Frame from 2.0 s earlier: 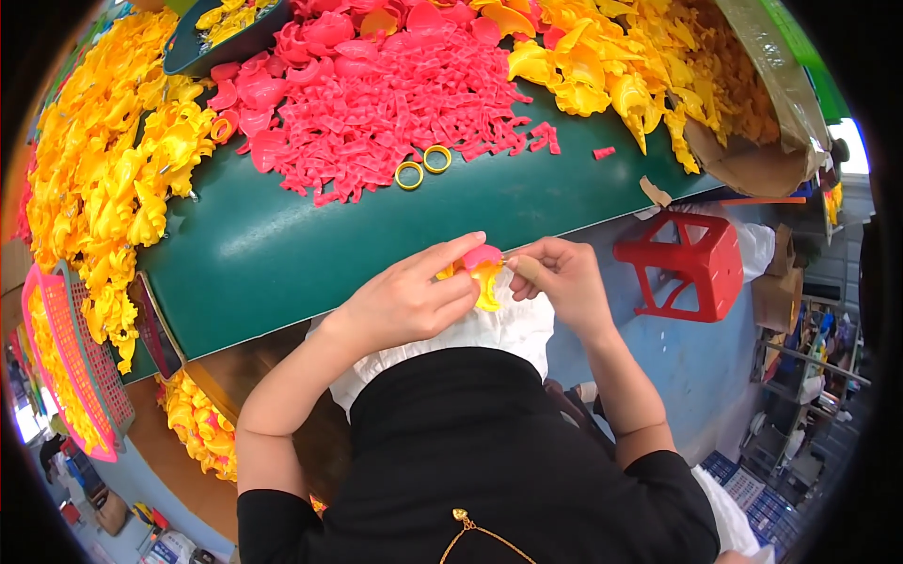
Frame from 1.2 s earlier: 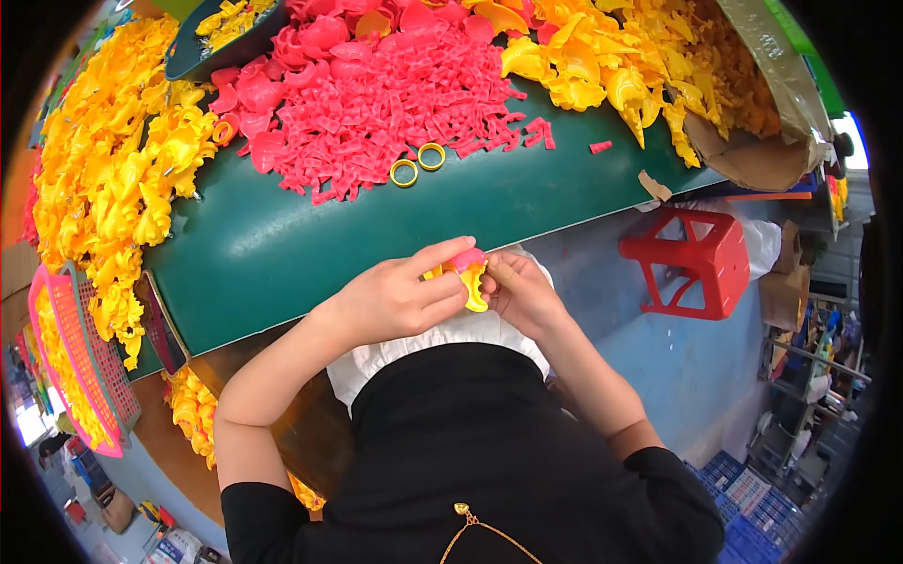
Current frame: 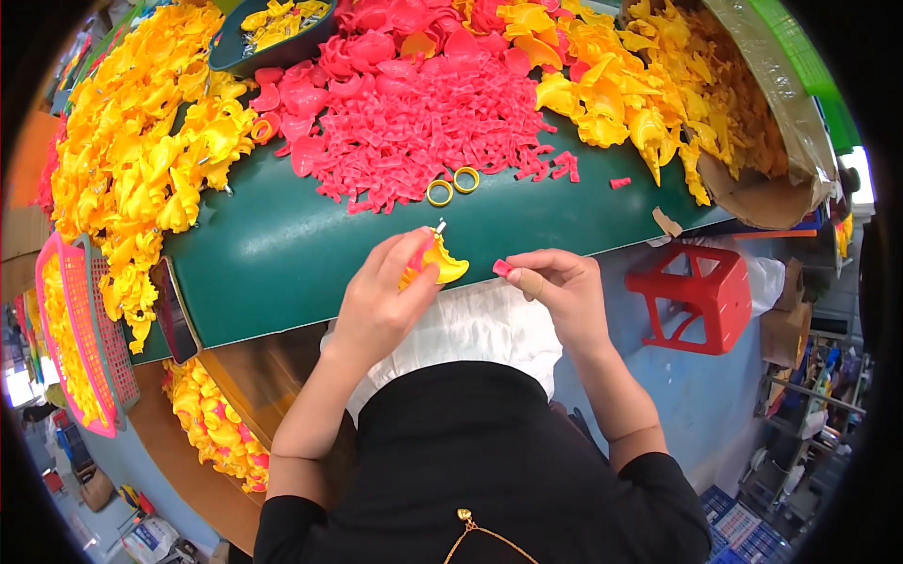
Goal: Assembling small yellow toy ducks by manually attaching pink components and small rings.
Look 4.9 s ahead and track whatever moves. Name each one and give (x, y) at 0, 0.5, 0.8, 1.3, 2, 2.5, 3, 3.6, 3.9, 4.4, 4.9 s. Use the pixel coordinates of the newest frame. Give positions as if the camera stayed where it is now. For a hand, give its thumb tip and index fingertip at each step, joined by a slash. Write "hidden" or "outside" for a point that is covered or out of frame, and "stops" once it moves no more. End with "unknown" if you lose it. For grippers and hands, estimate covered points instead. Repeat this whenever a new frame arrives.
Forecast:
yellow toy body with metal pin: (442, 264) (438, 262) (437, 260) (436, 253) (459, 267) (427, 253) (441, 260) (444, 267) (445, 271) (450, 274) (437, 292)
pink rounded belly piece: (419, 254) (428, 256) (418, 251) (418, 246) (437, 287) (423, 280) (440, 289) (461, 297) (460, 306) (453, 296) (447, 287)
small pink ridged strip: (502, 268) (446, 244) (447, 244) (455, 244) (451, 243) (411, 234) (426, 241) (438, 261) (450, 265) (451, 263) hidden
yellow toy half shell: hidden hidden hidden hidden hidden (638, 82) (516, 230) (497, 259) (481, 273) (475, 280) (475, 291)
left hand: (425, 288)/(433, 270) (432, 281)/(432, 269) (434, 282)/(434, 268) (437, 279)/(437, 268) (403, 234)/(475, 218) (384, 269)/(415, 205) (405, 283)/(430, 214) (452, 310)/(426, 221) (467, 319)/(435, 222) (463, 316)/(441, 221) (443, 334)/(433, 252)
right hand: (509, 275)/(506, 261) (456, 257)/(454, 245) (457, 258)/(459, 247) (456, 259)/(467, 236) (590, 70)/(609, 68) (637, 77)/(639, 61) (534, 200)/(535, 198) (490, 296)/(490, 230) (469, 309)/(472, 238) (462, 320)/(465, 251) (456, 332)/(457, 263)

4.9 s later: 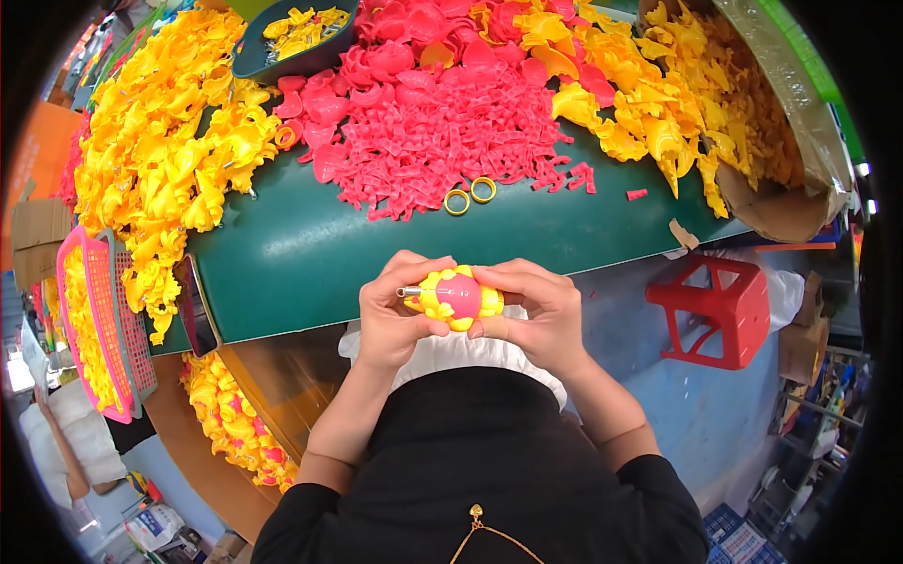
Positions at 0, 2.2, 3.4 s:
yellow toy body with metal pin: (449, 299) (222, 345) hidden
left hand: (453, 339)/(447, 260) (220, 346)/(210, 329) (317, 262)/(326, 247)
right hand: (466, 338)/(469, 271) (351, 315)/(328, 277) (335, 227)/(316, 177)

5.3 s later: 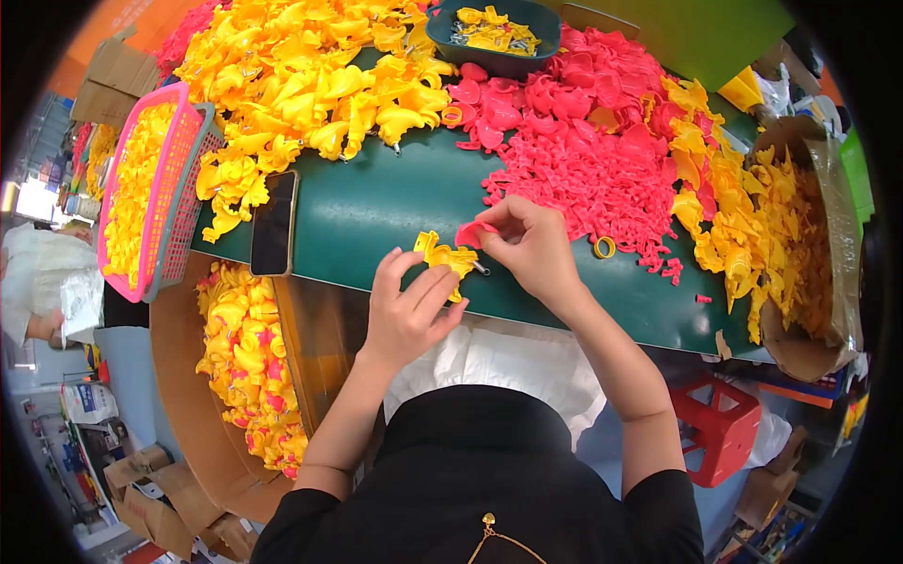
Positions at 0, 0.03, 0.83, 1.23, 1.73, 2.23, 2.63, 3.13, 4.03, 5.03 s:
yellow toy body with metal pin: (447, 262) (448, 262) (447, 261) (457, 273) (466, 275) (469, 275) (480, 270) (474, 261) (493, 268) (485, 267)
pink rounded belly piece: (473, 234) (470, 235) (458, 245) (453, 257) (454, 257) (455, 257) (461, 247) (451, 243) (475, 261) (473, 256)
left hand: (457, 299)/(449, 278) (457, 302)/(450, 279) (463, 305)/(462, 277) (484, 310)/(469, 284) (467, 301)/(466, 249) (452, 280)/(431, 225) (464, 255)/(462, 239) (447, 246)/(458, 231) (491, 290)/(494, 279) (491, 286)/(496, 277)
right hand: (479, 232)/(479, 223) (476, 234)/(476, 225) (470, 248)/(476, 243) (480, 256)/(465, 241) (554, 197)/(549, 179) (688, 207)/(692, 195) (684, 215)/(686, 193) (686, 207)/(688, 186) (524, 266)/(527, 262) (516, 280)/(514, 257)

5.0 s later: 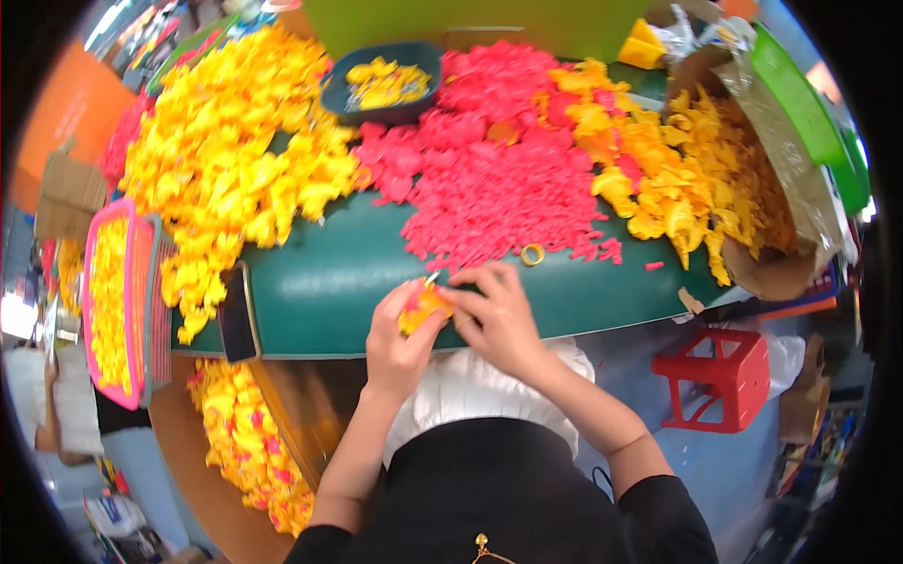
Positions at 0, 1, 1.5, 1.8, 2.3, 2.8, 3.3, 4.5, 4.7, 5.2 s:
yellow toy body with metal pin: (425, 309) (371, 273) (420, 293) (466, 309) (474, 316) (485, 323) (471, 328) (534, 313) (566, 245) (539, 265)
pink rounded belly piece: (412, 302) (418, 310) (422, 315) (471, 332) (479, 333) (488, 333) (497, 334) hidden hidden hidden
small pink ridged strip: (443, 292) (376, 263) (403, 282) (454, 299) (475, 308) (489, 316) (455, 314) (533, 318) (534, 303) (536, 259)
yellow toy half shell: (612, 186) (601, 185) (533, 299) (544, 296) (496, 315) (507, 325) (481, 315) (539, 302) (563, 236) hidden
left hand: (437, 324)/(438, 315) (395, 288)/(349, 241) (403, 319)/(400, 259) (462, 340)/(450, 270) (485, 355)/(468, 275) (498, 357)/(478, 286) (485, 350)/(459, 286) (515, 339)/(518, 281) (501, 287)/(499, 250) (515, 293)/(509, 245)
right hand: (457, 312)/(448, 292) (600, 202)/(589, 178) (533, 307)/(533, 270) (542, 330)/(546, 275) (484, 349)/(489, 290) (499, 357)/(495, 296) (476, 360)/(489, 298) (535, 335)/(541, 286) (552, 272)/(563, 225) (538, 289)/(545, 246)

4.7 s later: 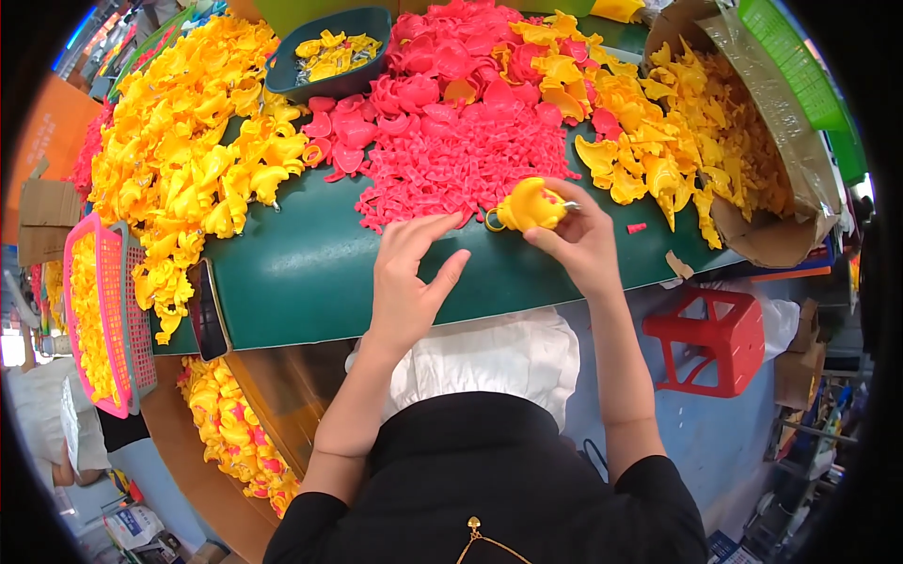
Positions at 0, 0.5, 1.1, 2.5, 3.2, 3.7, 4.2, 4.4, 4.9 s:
yellow toy body with metal pin: (533, 207) (505, 231) (268, 359) hidden hidden hidden hidden hidden hidden
small pink ridged strip: (501, 272) (501, 224) hidden hidden hidden hidden hidden hidden hidden
yellow toy body with metal pin: hidden hidden hidden (428, 302) (419, 296) (418, 296) (419, 302) (456, 313) (444, 292)
small pink ridged strip: hidden hidden hidden (478, 240) (479, 246) (419, 282) (427, 289) (469, 285) (439, 265)
left hand: (463, 257)/(458, 217) (480, 262)/(470, 211) (262, 356)/(251, 349) (416, 314)/(414, 284) (414, 333)/(423, 305) (426, 324)/(428, 306) (424, 326)/(424, 307) (383, 326)/(413, 268) (390, 260)/(473, 257)
right hand: (520, 237)/(530, 186) (506, 257)/(511, 209) (449, 318)/(435, 268) (496, 247)/(488, 237) (494, 252)/(493, 244) (436, 287)/(430, 277) (436, 303)/(424, 284) (479, 295)/(466, 284) (555, 124)/(545, 108)

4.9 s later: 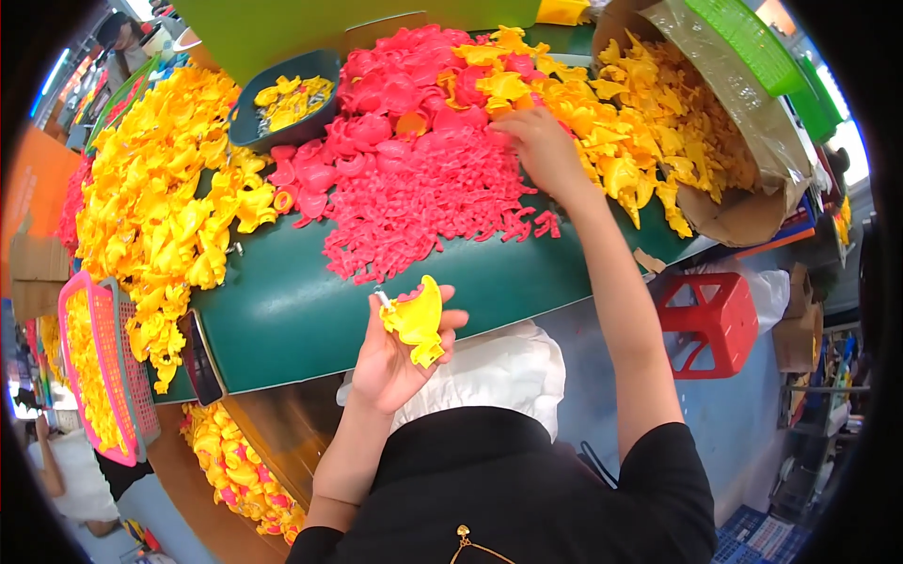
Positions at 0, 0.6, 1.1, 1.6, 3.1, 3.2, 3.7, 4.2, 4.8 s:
yellow toy body with metal pin: (416, 320) (417, 318) (419, 317) (426, 316) (427, 367) (460, 360) (435, 306) (434, 325) (426, 334)
small pink ridged strip: (409, 295) (413, 292) hidden hidden (457, 362) (475, 338) (429, 280) (429, 317) (408, 321)
pink rounded belly piece: hidden (466, 236) (442, 314) (429, 297) (419, 346) (433, 352) (416, 315) (451, 347) (445, 347)
yellow toy half shell: (550, 169) (550, 169) (550, 169) (550, 169) (550, 169) (550, 169) (516, 264) (475, 311) (443, 325)
left hand: (362, 295)/(440, 283) (366, 292)/(424, 285) (416, 357)/(416, 326) (436, 348)/(432, 327) (390, 348)/(436, 341) (411, 353)/(460, 338) (389, 303)/(428, 284) (446, 364)/(420, 283) (426, 358)/(403, 291)
right hand: (511, 140)/(500, 126) (475, 230)/(474, 223) (444, 306)/(443, 300) (436, 296)/(428, 284) (439, 343)/(421, 327) (463, 309)/(453, 289) (509, 284)/(505, 238) (473, 345)/(469, 285) (433, 373)/(430, 297)

